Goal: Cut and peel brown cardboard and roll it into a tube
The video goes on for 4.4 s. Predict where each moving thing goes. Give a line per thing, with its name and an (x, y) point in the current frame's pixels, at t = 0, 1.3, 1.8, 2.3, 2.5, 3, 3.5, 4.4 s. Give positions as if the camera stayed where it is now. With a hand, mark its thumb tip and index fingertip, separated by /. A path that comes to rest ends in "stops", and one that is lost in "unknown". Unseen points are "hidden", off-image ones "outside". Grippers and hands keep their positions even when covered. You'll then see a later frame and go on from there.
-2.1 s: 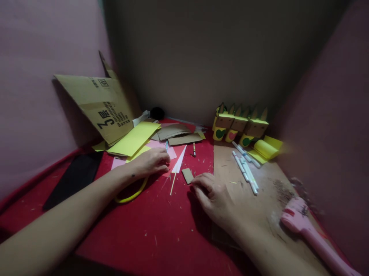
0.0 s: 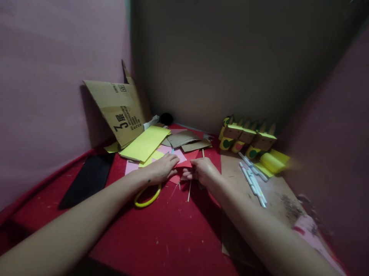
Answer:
red paper sheet: (182, 166) hidden hidden (274, 215) (253, 165) (203, 165) (198, 174) hidden
left hand: (179, 170)/(181, 166) (174, 170)/(179, 163) (177, 168)/(177, 165) (182, 169)/(187, 156) (195, 170)/(192, 188) (193, 150)/(194, 148) (187, 167)/(187, 158) unknown

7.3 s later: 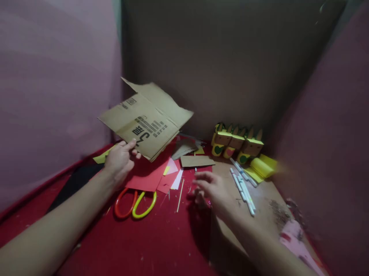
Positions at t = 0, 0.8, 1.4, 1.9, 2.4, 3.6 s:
large printed brown cardboard sheet: (147, 121) (134, 118) (161, 141) (180, 200) (189, 204) (162, 179)
small rectangular cardboard piece: (184, 148) (184, 144) (243, 201) (233, 225) (223, 236) (218, 232)
left hand: (137, 142)/(131, 144) (141, 143)/(136, 147) (140, 169)/(150, 166) (152, 229)/(168, 226) (160, 221)/(167, 216) (150, 188)/(142, 192)
right hand: (195, 181)/(195, 176) (194, 130)/(196, 131) (245, 182)/(245, 182) (236, 201)/(238, 201) (225, 206)/(228, 208) (220, 202)/(221, 184)

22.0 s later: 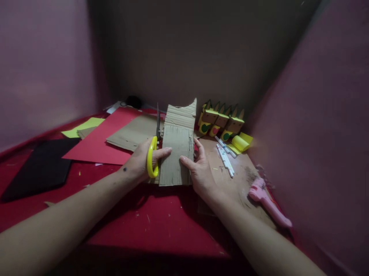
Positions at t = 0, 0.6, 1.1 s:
jagged corrugated cardboard strip: (179, 123) (182, 117) (188, 117)
right hand: (182, 156)/(193, 139) (182, 159)/(178, 151) (185, 159)/(184, 147)

